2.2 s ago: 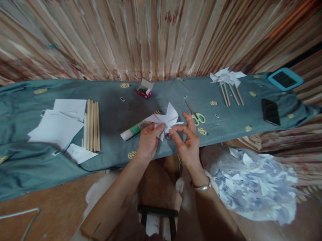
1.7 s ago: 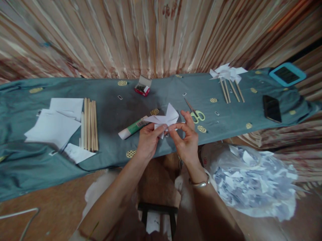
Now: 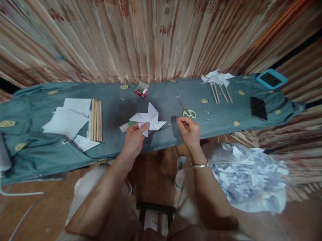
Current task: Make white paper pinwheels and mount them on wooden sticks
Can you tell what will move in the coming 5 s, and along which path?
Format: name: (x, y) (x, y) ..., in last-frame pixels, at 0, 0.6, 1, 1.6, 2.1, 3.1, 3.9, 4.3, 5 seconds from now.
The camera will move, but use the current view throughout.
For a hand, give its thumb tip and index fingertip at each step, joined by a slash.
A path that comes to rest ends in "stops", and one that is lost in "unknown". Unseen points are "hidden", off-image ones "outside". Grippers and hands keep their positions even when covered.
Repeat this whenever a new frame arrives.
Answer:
white paper pinwheel: (149, 120) (145, 128) (143, 121) (154, 120) (155, 121) (162, 123) stops
left hand: (152, 121)/(148, 123) (147, 130)/(143, 130) (146, 124)/(142, 126) (154, 123)/(152, 126) (154, 123)/(153, 127) (163, 127)/(161, 128) (164, 129)/(162, 130) stops
right hand: (178, 121)/(176, 121) (165, 123)/(162, 125) (169, 125)/(167, 124) (169, 127)/(164, 126) (172, 127)/(169, 128) (164, 129)/(165, 130) stops

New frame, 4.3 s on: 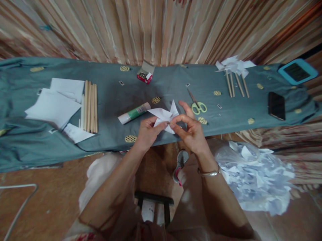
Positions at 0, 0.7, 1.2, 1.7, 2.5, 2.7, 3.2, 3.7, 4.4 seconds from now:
right hand: (170, 124)/(171, 125) (170, 124)/(171, 125) (173, 120)/(172, 114) (169, 124)/(169, 121) stops

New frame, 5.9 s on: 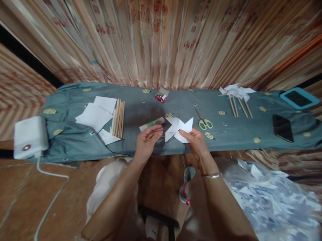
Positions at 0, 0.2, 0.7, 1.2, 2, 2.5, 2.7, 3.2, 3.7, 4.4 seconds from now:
white paper pinwheel: (178, 129) (178, 128) (179, 128) (180, 128) (187, 134) (193, 138) (189, 141) (187, 142) stops
wooden stick: hidden hidden hidden hidden (164, 138) (183, 139) (181, 143) (179, 145) (179, 148) (178, 148)
small metal thumbtack: (178, 130) (179, 129) (179, 129) (180, 129) (187, 135) (193, 139) hidden hidden hidden hidden
left hand: (164, 133)/(162, 127) (145, 126)/(145, 121) (123, 119)/(121, 117) (125, 116)/(123, 117) (170, 134)/(166, 136) (182, 142)/(181, 146) (181, 145)/(180, 152) (178, 146)/(177, 157) (179, 149)/(174, 162) (178, 149)/(175, 161)
right hand: (179, 132)/(179, 128) (179, 130)/(180, 127) (180, 130)/(180, 128) (180, 130)/(180, 127) (189, 137)/(188, 133) (194, 139)/(195, 138) (193, 143)/(192, 144) (195, 146)/(192, 142) stops

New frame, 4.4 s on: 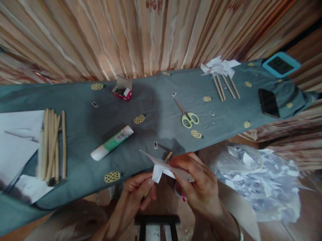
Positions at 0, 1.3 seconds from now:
white paper pinwheel: (164, 167) (168, 160)
left hand: (156, 178)/(156, 190) (155, 179)/(162, 181)
right hand: (180, 170)/(171, 168) (171, 163)/(170, 163)

